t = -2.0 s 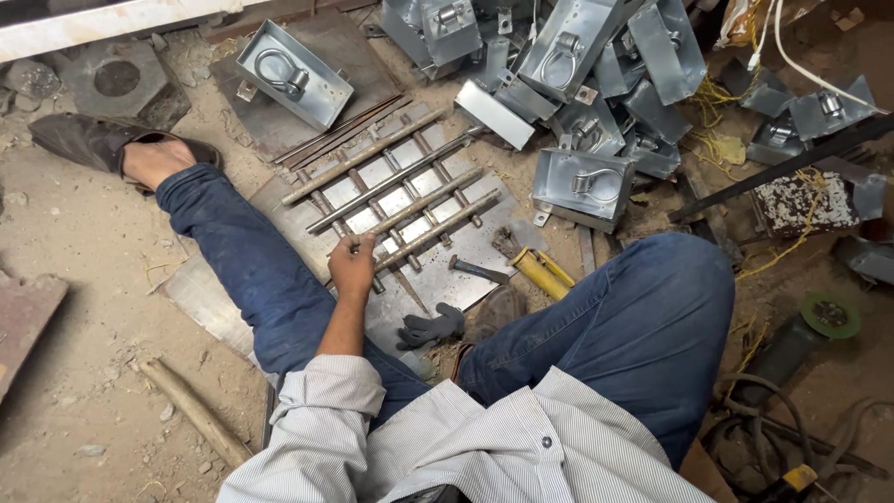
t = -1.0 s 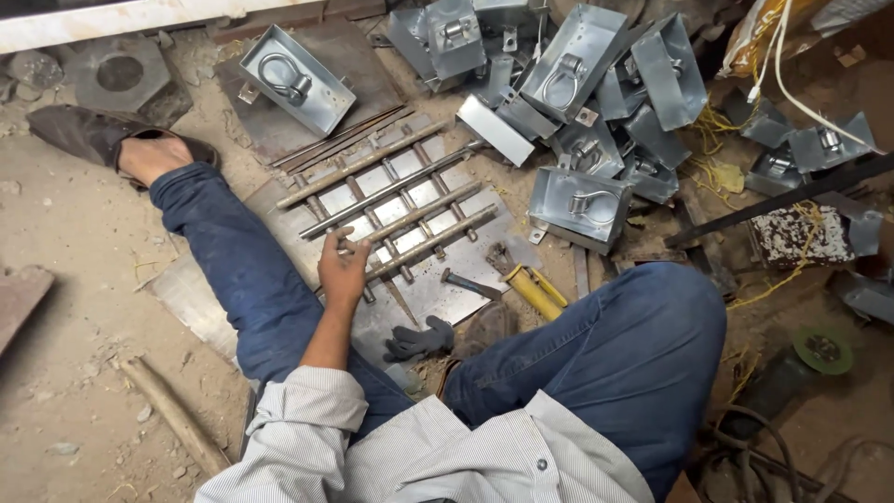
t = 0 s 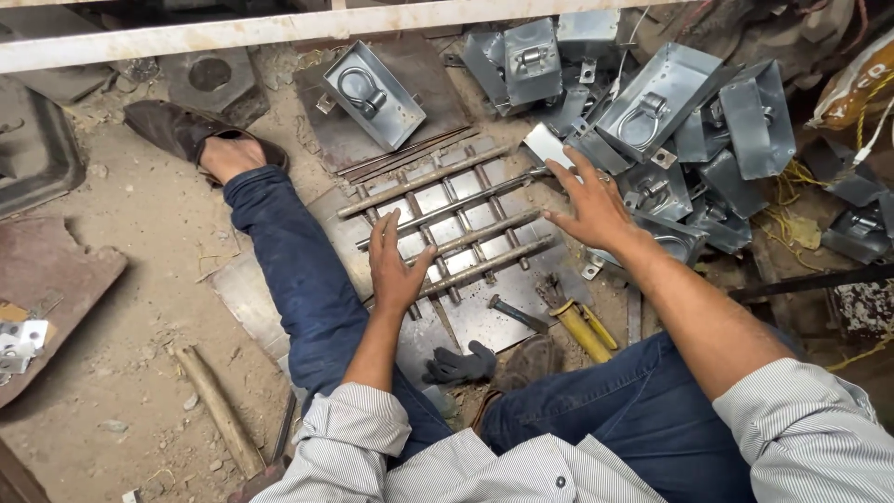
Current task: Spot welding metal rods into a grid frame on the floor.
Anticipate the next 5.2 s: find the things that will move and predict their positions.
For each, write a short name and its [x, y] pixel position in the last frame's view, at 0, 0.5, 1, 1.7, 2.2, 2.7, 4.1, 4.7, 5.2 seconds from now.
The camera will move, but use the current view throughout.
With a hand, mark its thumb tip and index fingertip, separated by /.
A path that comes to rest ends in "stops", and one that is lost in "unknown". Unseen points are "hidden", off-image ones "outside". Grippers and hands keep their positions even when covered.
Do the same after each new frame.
left hand: [434, 249]/[397, 210] [637, 320]/[626, 245] [563, 301]/[548, 237] [393, 240]/[388, 223] [398, 235]/[396, 226] [402, 234]/[400, 226] [457, 268]/[462, 280] [489, 300]/[494, 303] [496, 293]/[483, 309]
right hand: [547, 219]/[550, 162] [656, 122]/[626, 112] [674, 127]/[637, 118] [549, 221]/[547, 178] [552, 226]/[551, 187] [551, 227]/[551, 188] [551, 225]/[548, 178] [547, 223]/[545, 176] [690, 220]/[696, 177]

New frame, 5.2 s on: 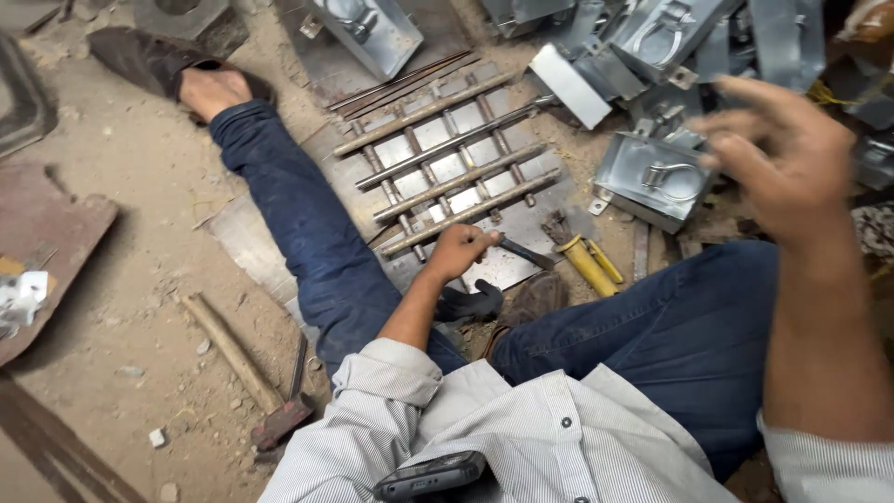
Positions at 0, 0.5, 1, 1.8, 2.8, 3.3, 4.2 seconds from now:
shiny steel rod: hidden hidden outside [397, 202] [398, 198] [396, 197] [468, 212]
left hand: [495, 238]/[483, 255] [484, 215]/[477, 233] [490, 207]/[488, 220] [416, 204]/[409, 204] [409, 206]/[397, 210] [405, 207]/[394, 211] [471, 220]/[470, 224]
right hand: [709, 140]/[718, 90] [796, 266]/[769, 227] [433, 155]/[419, 143] [480, 233]/[479, 221] [487, 269]/[485, 249] [489, 272]/[485, 254] [478, 249]/[479, 224]

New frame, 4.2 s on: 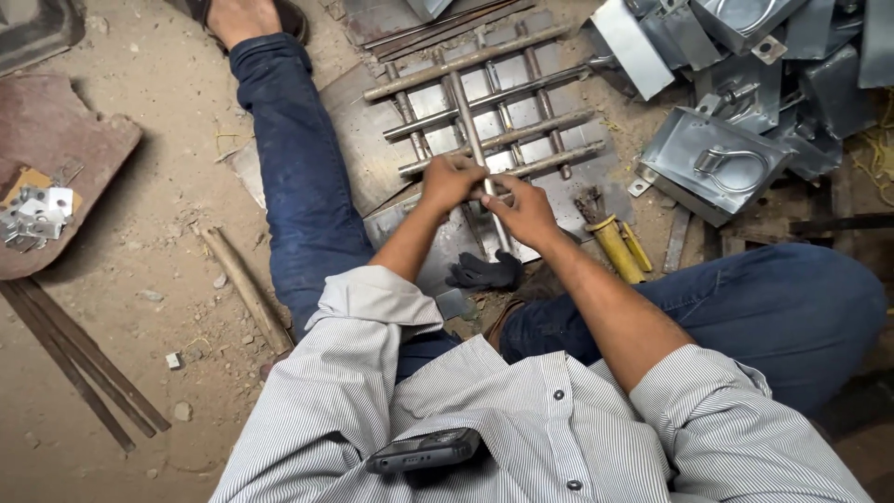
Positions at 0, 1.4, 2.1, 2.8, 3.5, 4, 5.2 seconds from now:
shiny steel rod: [479, 161] [413, 140] stops
left hand: [482, 171]/[480, 174] [425, 151]/[412, 156] [423, 150]/[411, 152] stops
right hand: [483, 200]/[489, 175] [486, 222]/[485, 201] [500, 191]/[543, 133] [501, 200]/[518, 150] [502, 203]/[514, 158] [500, 203]/[510, 160] [500, 205]/[509, 163]

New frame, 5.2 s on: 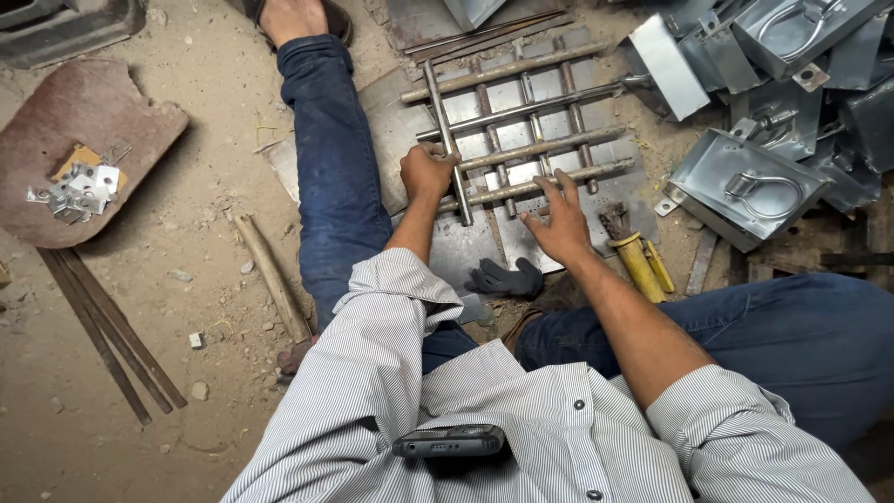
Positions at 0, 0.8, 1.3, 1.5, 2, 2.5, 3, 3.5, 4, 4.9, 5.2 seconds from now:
right hand: [524, 219]/[537, 178] [523, 218]/[536, 177] [523, 218]/[537, 178] [529, 212]/[543, 183] [592, 181]/[589, 181] [651, 173]/[617, 185] [651, 173]/[618, 183] [647, 169]/[619, 173] [639, 167]/[613, 169] stops

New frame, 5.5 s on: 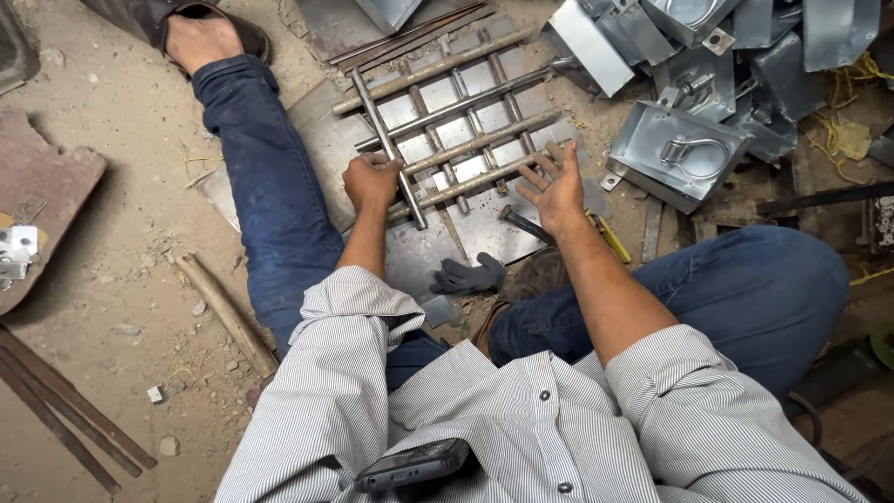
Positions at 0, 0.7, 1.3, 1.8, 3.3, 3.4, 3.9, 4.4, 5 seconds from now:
welded metal rod grid: [451, 124] [451, 124] [451, 124] [451, 124] [451, 124] [451, 124] [451, 124] [451, 124] [489, 87]
shiny steel rod: [390, 148] [389, 151] [376, 155] [375, 158] [357, 172] [358, 171] [363, 172] [411, 159] [411, 159]
left hand: [399, 162]/[387, 164] [401, 164]/[390, 166] [387, 155]/[382, 168] [389, 167]/[382, 172] [404, 215]/[403, 206] [400, 215]/[403, 206] [395, 210]/[400, 204] [398, 208]/[401, 201] [436, 132]/[426, 131]
right hand: [575, 144]/[549, 145] [496, 166]/[469, 176] [544, 149]/[538, 144] [536, 146]/[528, 139] [515, 148]/[485, 157] [514, 148]/[484, 159] [465, 248]/[476, 248] [461, 269]/[472, 261] [461, 278]/[460, 262]

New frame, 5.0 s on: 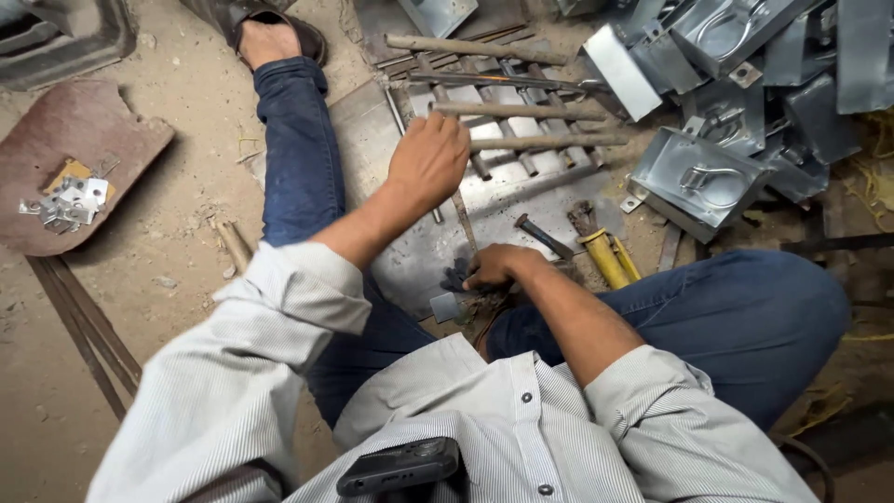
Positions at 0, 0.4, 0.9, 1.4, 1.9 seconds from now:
welded metal rod grid: [506, 108] [579, 59] [466, 102] [487, 98] [481, 103]
left hand: [457, 145]/[449, 143] [503, 28]/[504, 32] [379, 89]/[386, 110] [427, 116]/[434, 135] [457, 132]/[444, 119]
right hand: [467, 290]/[470, 275] [472, 287]/[472, 271] [464, 298]/[467, 287] [491, 180]/[504, 171] [466, 118]/[477, 89]

